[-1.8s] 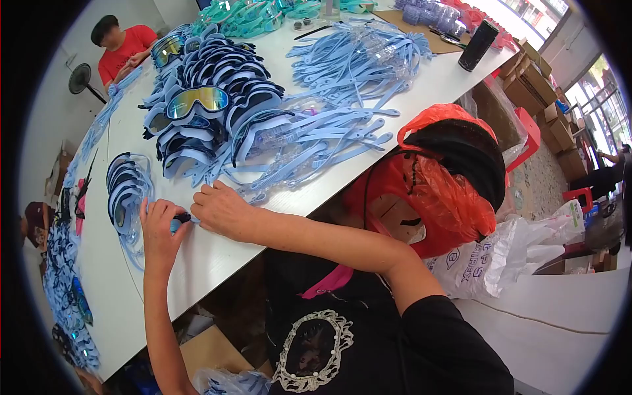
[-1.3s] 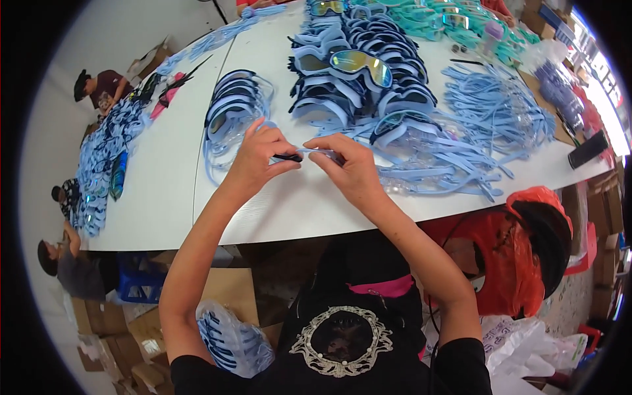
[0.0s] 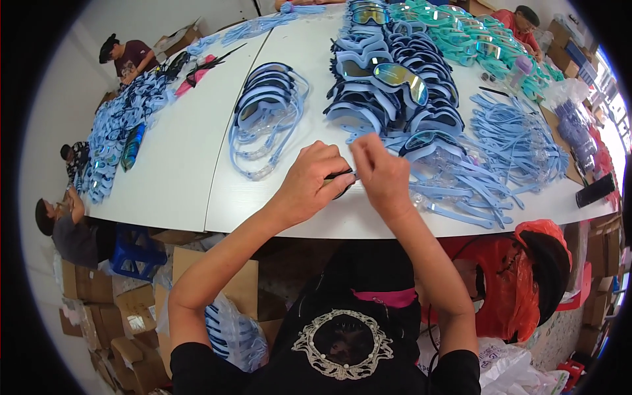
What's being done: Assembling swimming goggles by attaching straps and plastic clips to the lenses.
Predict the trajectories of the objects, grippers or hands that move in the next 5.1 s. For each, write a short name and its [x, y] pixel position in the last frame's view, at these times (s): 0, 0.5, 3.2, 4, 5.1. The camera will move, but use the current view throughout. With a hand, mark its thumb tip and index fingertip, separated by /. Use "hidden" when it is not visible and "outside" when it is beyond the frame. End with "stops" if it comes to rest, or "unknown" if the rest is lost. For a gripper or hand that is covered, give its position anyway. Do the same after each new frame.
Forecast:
blue mirrored swimming goggles: [338, 183] [323, 173] [317, 183] [320, 204] [249, 121]
light blue strap with clear clip: [410, 196] [409, 210] [340, 198] [344, 190] [231, 176]
left hand: [351, 179]/[342, 176] [325, 181]/[328, 151] [336, 194]/[335, 183] [346, 200]/[343, 192] [321, 119]/[332, 101]
right hand: [351, 145]/[358, 147] [360, 159]/[347, 181] [352, 180]/[361, 179] [359, 155]/[371, 175] [374, 130]/[379, 119]

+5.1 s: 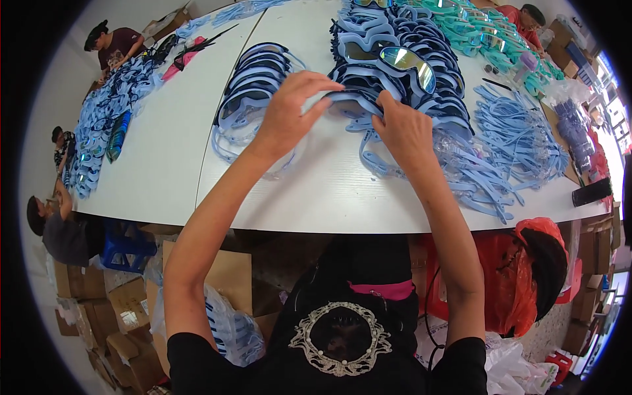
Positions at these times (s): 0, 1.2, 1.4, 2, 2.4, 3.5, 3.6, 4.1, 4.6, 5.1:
blue mirrored swimming goggles: [353, 102] [324, 124] [313, 136] [316, 158] [329, 167] [268, 152] [251, 148] [176, 153] [303, 171] [318, 187]
light blue strap with clear clip: [373, 158] [369, 137] [346, 153] [351, 154] [372, 165] [352, 188] [346, 183] [334, 155] [370, 180] [362, 178]
left hand: [323, 104]/[335, 86] [321, 133]/[324, 118] [314, 137]/[312, 125] [320, 161]/[327, 147] [341, 169]/[342, 161] [240, 109]/[265, 102] [217, 105]/[243, 94] [146, 133]/[158, 128] [303, 165]/[308, 152] [333, 183]/[335, 172]
right hand: [377, 117]/[383, 106] [366, 147]/[380, 139] [358, 155]/[366, 149] [356, 153]/[360, 153] [351, 160]/[366, 161] [319, 189]/[316, 177] [335, 186]/[333, 176] [450, 160]/[445, 157] [397, 144]/[386, 154] [352, 185]/[361, 178]

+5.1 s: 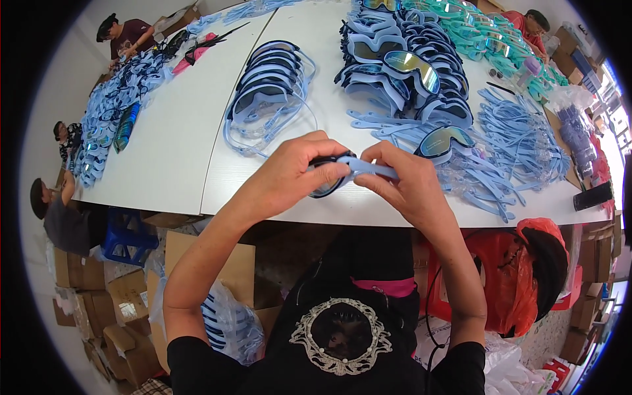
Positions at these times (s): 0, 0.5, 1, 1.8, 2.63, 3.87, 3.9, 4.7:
blue mirrored swimming goggles: [328, 175] [256, 142] [258, 198] [340, 218] [291, 131] [260, 89] [261, 85] [263, 62]
light blue strap with clear clip: [370, 169] [416, 131] [434, 189] [374, 202] [319, 194] [266, 142] [266, 139] [247, 114]
left hand: [343, 171]/[345, 161] [224, 113]/[239, 106] [222, 161]/[235, 167] [363, 207]/[361, 203] [288, 151]/[285, 117] [283, 108]/[275, 91] [285, 103]/[277, 87] [360, 69]/[368, 64]
right hand: [361, 174]/[370, 168] [497, 111]/[483, 99] [488, 128]/[473, 132] [371, 204]/[389, 210] [349, 139]/[331, 137] [326, 181]/[320, 171] [327, 181]/[321, 171] [341, 156]/[337, 149]

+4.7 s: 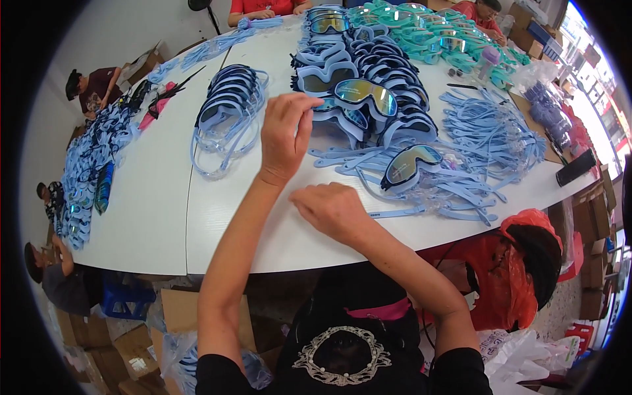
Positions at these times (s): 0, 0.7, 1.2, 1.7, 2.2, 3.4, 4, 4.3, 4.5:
blue goggles with gold mirrored lens: [366, 97] [351, 129] [340, 151] [338, 157] [320, 163] [310, 148] [315, 156] [316, 154] [324, 154]
light blue strap with clear clip: [400, 212] [400, 212] [365, 214] [365, 163] [352, 165] [387, 162] [391, 160] [392, 160] [407, 162]
left hand: [309, 111]/[316, 103] [351, 155]/[356, 112] [350, 170]/[356, 140] [345, 169]/[342, 150] [336, 179]/[333, 160] [358, 160]/[349, 155] [365, 159]/[356, 157] [367, 160]/[358, 159] [378, 164]/[369, 164]
right hand: [308, 202]/[302, 196] [366, 142]/[370, 107] [356, 221]/[359, 209] [356, 168]/[359, 165] [344, 168]/[347, 162] [376, 145]/[375, 152] [382, 143]/[386, 154] [381, 144]/[385, 154] [395, 137]/[394, 143]

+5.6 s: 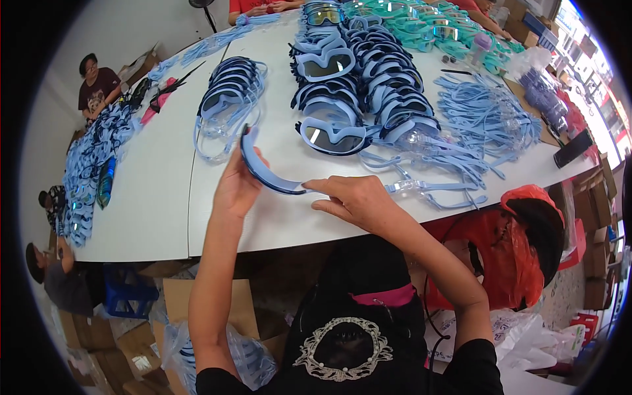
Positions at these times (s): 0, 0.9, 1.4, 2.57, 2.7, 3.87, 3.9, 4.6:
blue goggles with gold mirrored lens: [265, 170] [237, 180] [300, 180] [279, 167] [280, 151] [222, 108] stops
light blue strap with clear clip: [403, 187] [334, 181] [323, 175] [299, 172] [318, 167] [225, 163] stops
blue mirrored swimming goggles: [334, 137] [334, 137] [334, 137] [334, 137] [334, 137] [334, 137] [334, 137] [327, 119]
light blue strap with clear clip: hidden hidden [417, 193] [417, 193] [417, 193] [417, 193] [417, 193] [398, 175]
left hand: [236, 144]/[251, 136] [224, 160]/[232, 158] [316, 190]/[316, 172] [279, 189]/[268, 144] [287, 170]/[269, 129] [247, 101]/[253, 87] [264, 107]/[271, 94] [326, 131]/[338, 109]
right hand: [322, 203]/[314, 186] [433, 145]/[433, 146] [328, 181]/[340, 176] [291, 134]/[299, 157] [312, 125]/[313, 150] [389, 113]/[382, 107] [396, 113]/[389, 106] [381, 162]/[384, 156]

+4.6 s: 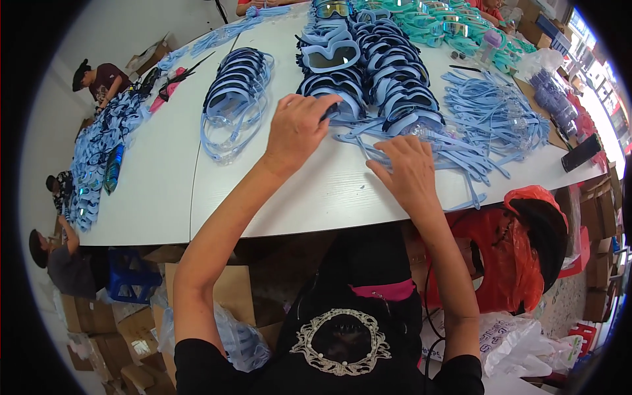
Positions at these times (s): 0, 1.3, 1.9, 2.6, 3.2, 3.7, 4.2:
blue mirrored swimming goggles: [324, 111] [301, 242] [306, 263] [305, 253] [313, 248] [276, 179] [224, 160]
light blue strap with clear clip: [395, 168] [393, 176] [378, 168] [374, 193] [379, 175] [406, 172] [353, 154]
left hand: [325, 123]/[337, 101] [303, 250]/[306, 236] [315, 267]/[316, 254] [321, 253]/[321, 243] [321, 246]/[317, 245] [236, 173]/[244, 156] [186, 151]/[198, 136]
right hand: [380, 155]/[383, 149] [330, 165]/[340, 158] [325, 177]/[329, 167] [323, 239]/[330, 229] [306, 211]/[329, 219] [318, 199]/[314, 191] [354, 157]/[356, 159]

